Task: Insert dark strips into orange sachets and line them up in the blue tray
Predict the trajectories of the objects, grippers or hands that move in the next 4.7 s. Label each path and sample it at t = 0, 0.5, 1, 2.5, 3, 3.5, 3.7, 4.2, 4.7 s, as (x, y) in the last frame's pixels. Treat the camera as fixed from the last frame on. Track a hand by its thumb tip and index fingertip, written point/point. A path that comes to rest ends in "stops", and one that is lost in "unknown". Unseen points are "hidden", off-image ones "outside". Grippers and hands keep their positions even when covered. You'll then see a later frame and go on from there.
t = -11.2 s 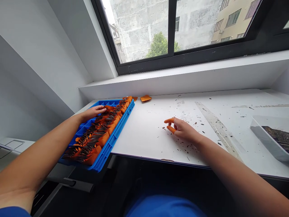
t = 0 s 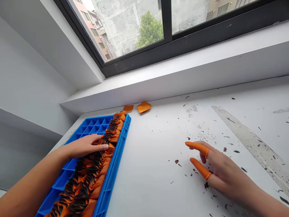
orange sachet: (144, 107) (144, 107) (144, 107) (142, 117) (143, 115) (148, 121) (150, 125) (150, 122) (179, 127)
orange sachet: hidden hidden hidden hidden hidden hidden hidden (154, 135) (151, 164)
left hand: (109, 144)/(110, 139) (113, 113)/(104, 107) (150, 115)/(144, 103) (145, 115)/(142, 107) (144, 116)/(137, 108) (155, 127)/(143, 115) (158, 130)/(144, 118) (153, 126)/(150, 116) (178, 130)/(177, 127)
right hand: (194, 158)/(186, 146) (196, 156)/(188, 138) (194, 162)/(184, 146) (191, 163)/(181, 148) (207, 172)/(195, 161) (218, 175)/(211, 170) (214, 170)/(206, 164) (189, 138)/(183, 131) (191, 137)/(195, 121)

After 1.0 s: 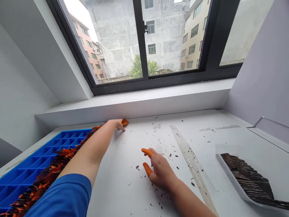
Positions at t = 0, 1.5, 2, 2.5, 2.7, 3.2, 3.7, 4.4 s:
orange sachet: (125, 122) (120, 133) (121, 131) (124, 136) (124, 140) (124, 136) (139, 137) (143, 144)
orange sachet: hidden hidden hidden hidden hidden (123, 145) (110, 153) (110, 153)
left hand: (126, 130)/(124, 121) (122, 131)/(121, 124) (121, 132)/(117, 125) (128, 141)/(121, 130) (130, 144)/(121, 133) (126, 140)/(125, 131) (136, 138)/(138, 137) (141, 143)/(143, 142)
right hand: (147, 164)/(141, 152) (146, 167)/(140, 155) (149, 167)/(142, 159) (154, 167)/(147, 161) (153, 165)/(148, 160) (146, 146)/(143, 141) (146, 144)/(148, 133) (145, 143)/(149, 144)

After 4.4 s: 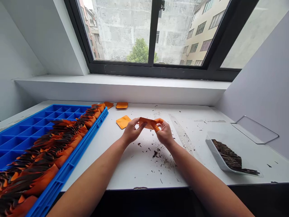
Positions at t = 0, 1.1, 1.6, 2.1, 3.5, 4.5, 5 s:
orange sachet: (148, 124) (152, 125) (149, 128) (146, 130) (151, 132) (145, 127) (145, 125)
left hand: (146, 122)/(147, 122) (157, 141)/(152, 119) (151, 132)/(153, 123) (148, 133)/(146, 125) (150, 136)/(152, 129) (150, 131)/(147, 125) (150, 131)/(146, 124)
right hand: (151, 122)/(152, 124) (147, 127)/(157, 130) (144, 132)/(154, 133) (143, 131)/(149, 132) (151, 133)/(152, 135) (167, 116)/(157, 111) unknown

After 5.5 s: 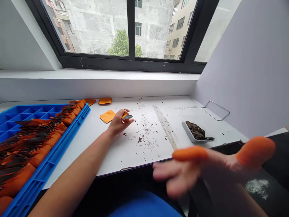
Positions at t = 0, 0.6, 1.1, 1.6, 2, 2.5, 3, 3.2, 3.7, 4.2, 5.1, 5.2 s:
orange sachet: (126, 116) (128, 118) (129, 119) (131, 120) (131, 118) (132, 119) (133, 121) (133, 121) (133, 122) (130, 118) stops
dark strip: hidden hidden (191, 122) (172, 104) (139, 115) (138, 117) (139, 119) (140, 120) (140, 121) (135, 117) (133, 121) (132, 120)
left hand: (134, 121)/(129, 117) (136, 122)/(130, 118) (135, 123)/(131, 118) (137, 125)/(133, 118) (137, 125)/(132, 112) (138, 126)/(133, 110) (138, 127)/(133, 109) (138, 127)/(134, 109) (139, 128)/(136, 110) (136, 122)/(133, 111) (138, 124)/(133, 115) (138, 124)/(131, 116)
right hand: (237, 148)/(174, 133) (191, 128)/(192, 123) (191, 126)/(191, 122) (173, 112)/(171, 103) (143, 119)/(137, 113) (142, 121)/(136, 115) (143, 123)/(140, 119) (145, 124)/(142, 120) (142, 126)/(140, 119) (137, 120)/(138, 108) (132, 135)/(131, 119) (132, 132)/(132, 118)

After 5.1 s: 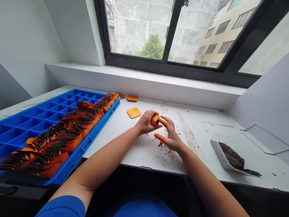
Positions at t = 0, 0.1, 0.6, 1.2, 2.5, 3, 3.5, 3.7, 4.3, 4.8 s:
orange sachet: (155, 120) (155, 119) (159, 122) (162, 126) (98, 78) (79, 106) (78, 107) (78, 108) (88, 98) hidden
left hand: (162, 126)/(158, 116) (162, 126)/(156, 116) (165, 131)/(158, 118) (166, 121)/(166, 123) (96, 76)/(96, 76) (72, 107)/(82, 101) (72, 110)/(84, 106) (71, 110)/(85, 107) (84, 96)/(88, 92) (91, 104)/(92, 109)
right hand: (155, 134)/(156, 119) (156, 132)/(158, 119) (165, 125)/(163, 123) (169, 124)/(167, 123) (163, 127)/(165, 117) (163, 125)/(167, 116) (162, 127)/(165, 117) (161, 127)/(165, 117) (161, 128)/(164, 118) (159, 130)/(160, 119)

